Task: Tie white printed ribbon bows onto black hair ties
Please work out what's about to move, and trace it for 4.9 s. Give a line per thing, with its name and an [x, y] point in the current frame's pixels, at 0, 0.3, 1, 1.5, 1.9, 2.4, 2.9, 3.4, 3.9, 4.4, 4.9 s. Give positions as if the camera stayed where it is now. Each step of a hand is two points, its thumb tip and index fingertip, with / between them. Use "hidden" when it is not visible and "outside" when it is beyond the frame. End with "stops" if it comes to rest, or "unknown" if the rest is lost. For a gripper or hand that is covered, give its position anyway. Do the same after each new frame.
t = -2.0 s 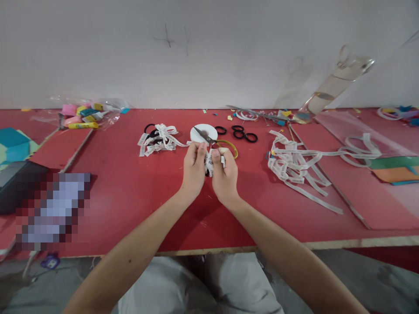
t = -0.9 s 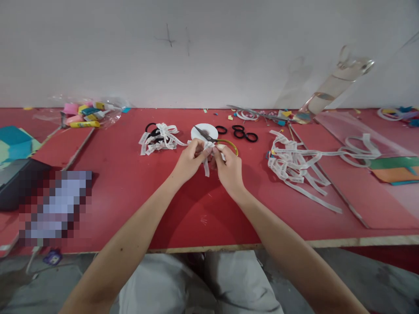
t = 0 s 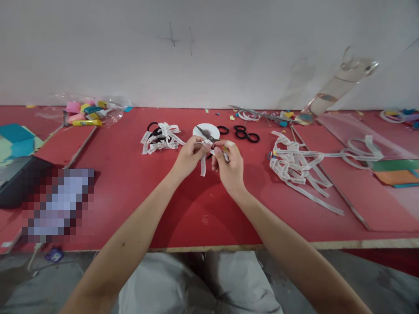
white ribbon bow on black hair tie: [206, 149] [209, 150] [204, 152] [203, 154] [203, 153] [207, 153] [211, 154] [213, 158] [212, 161] stops
left hand: [211, 146]/[206, 146] [211, 144]/[210, 149] [202, 138]/[202, 143] [206, 142]/[199, 151] [207, 143]/[201, 150] [208, 144]/[207, 152] [208, 144]/[207, 149] [211, 147]/[211, 153] [206, 145]/[205, 158] [210, 147]/[211, 155] [206, 148]/[206, 159]
right hand: [216, 147]/[216, 146] [219, 148]/[217, 146] [199, 159]/[204, 171] [199, 159]/[202, 170] [199, 160]/[204, 173] [208, 151]/[208, 153] [212, 151]/[212, 154] [217, 151]/[215, 155] [221, 152]/[216, 156] [216, 151]/[214, 155] [220, 152]/[216, 157]

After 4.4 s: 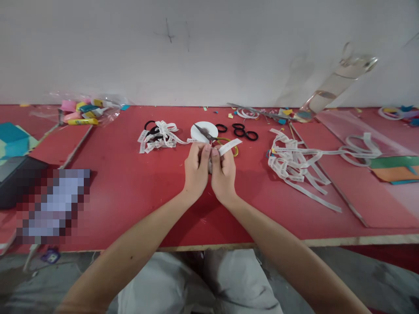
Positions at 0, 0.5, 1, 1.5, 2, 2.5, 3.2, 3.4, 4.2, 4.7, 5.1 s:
white ribbon bow on black hair tie: [210, 160] [210, 161] [211, 160] [217, 155] [216, 150] [210, 145] [220, 152] [218, 153] [215, 155] [213, 159] [214, 159]
left hand: [208, 146]/[209, 153] [204, 146]/[204, 158] [207, 144]/[207, 154] [221, 149]/[215, 156] [218, 151]/[209, 155] [211, 144]/[205, 150] [222, 159]/[217, 155] [216, 150]/[214, 155] [213, 147]/[212, 163] [212, 146]/[207, 166] [213, 147]/[207, 167]
right hand: [214, 150]/[212, 153] [217, 150]/[214, 156] [219, 151]/[214, 154] [225, 146]/[220, 151] [226, 143]/[216, 143] [224, 143]/[212, 139] [225, 143]/[217, 148] [223, 144]/[215, 148] [216, 151]/[214, 154] [220, 148]/[217, 159] [221, 148]/[217, 158]

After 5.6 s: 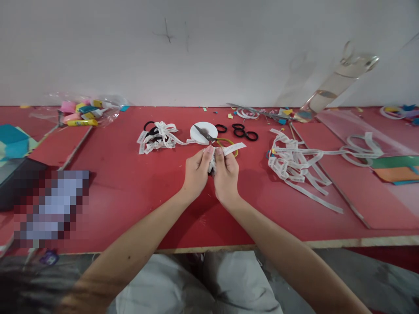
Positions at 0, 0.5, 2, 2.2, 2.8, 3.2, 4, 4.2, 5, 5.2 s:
white ribbon bow on black hair tie: [213, 160] [213, 153] [212, 150] [213, 153] [223, 149] [221, 150] [213, 158] stops
left hand: [212, 147]/[205, 165] [220, 151]/[212, 158] [211, 145]/[206, 156] [212, 147]/[211, 156] [224, 155]/[216, 163] [224, 156]/[214, 163] [213, 148]/[208, 162] stops
right hand: [219, 148]/[216, 160] [219, 146]/[214, 152] [219, 143]/[213, 151] [216, 145]/[213, 151] [229, 142]/[222, 153] [226, 142]/[219, 149] [218, 148]/[213, 152] [219, 147]/[214, 151] [219, 146]/[216, 158] [219, 146]/[217, 158]

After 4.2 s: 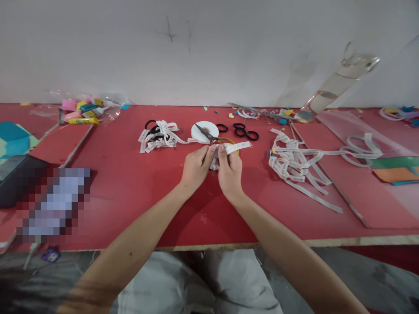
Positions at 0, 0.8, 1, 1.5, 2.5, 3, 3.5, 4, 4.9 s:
white ribbon bow on black hair tie: [215, 159] [215, 160] [214, 160] [217, 149] [212, 147] [224, 150] [216, 155] [217, 155] [214, 158]
left hand: [215, 147]/[210, 162] [216, 146]/[212, 163] [215, 146]/[211, 162] [220, 152]/[212, 155] [214, 147]/[211, 146] [220, 154]/[224, 149] [212, 146]/[213, 154] stops
right hand: [221, 146]/[216, 150] [221, 145]/[218, 157] [221, 145]/[219, 157] [226, 140]/[222, 157] [223, 142]/[212, 141] [230, 141]/[222, 146] [220, 145]/[212, 150] [219, 148]/[213, 150] [216, 151]/[207, 142]

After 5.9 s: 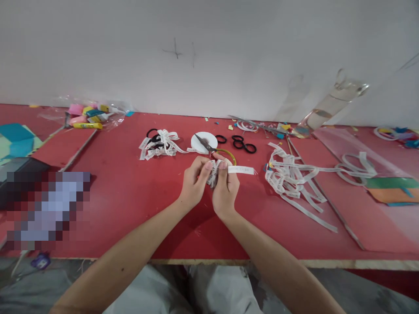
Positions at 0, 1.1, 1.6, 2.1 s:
white ribbon bow on black hair tie: [214, 172] [215, 164] [205, 161] [189, 179]
left hand: [211, 163]/[209, 172] [217, 170]/[213, 156] [207, 161]/[207, 154] [201, 174]/[200, 174]
right hand: [223, 163]/[211, 158] [226, 160]/[218, 162] [241, 154]/[230, 158] [256, 156]/[250, 156]

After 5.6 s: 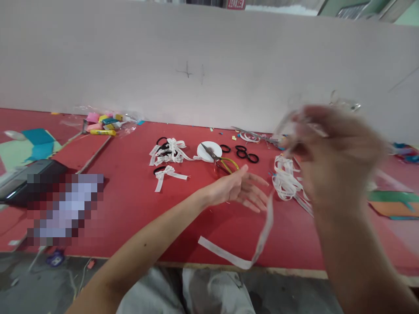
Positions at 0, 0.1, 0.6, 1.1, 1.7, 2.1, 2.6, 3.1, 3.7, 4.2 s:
white printed ribbon strip: [268, 214] [241, 198] [217, 191] [218, 197] [227, 216] [220, 204] [214, 200] [206, 190] [205, 187] [202, 186]
left hand: [251, 168]/[266, 189] [239, 168]/[260, 193] [226, 177]/[240, 192] [223, 186]/[234, 214] [239, 243]/[254, 257] [231, 187]/[256, 236] [231, 208]/[249, 212] [214, 170]/[247, 202] [215, 169]/[239, 184] [206, 163]/[241, 176]
right hand: [296, 128]/[301, 112] [256, 138]/[259, 130] [248, 154]/[250, 147] [226, 179]/[229, 191] [219, 179]/[231, 193] [218, 179]/[223, 193] [218, 176]/[218, 190] [213, 188]/[210, 184] [216, 181]/[212, 181] [217, 180]/[217, 188]

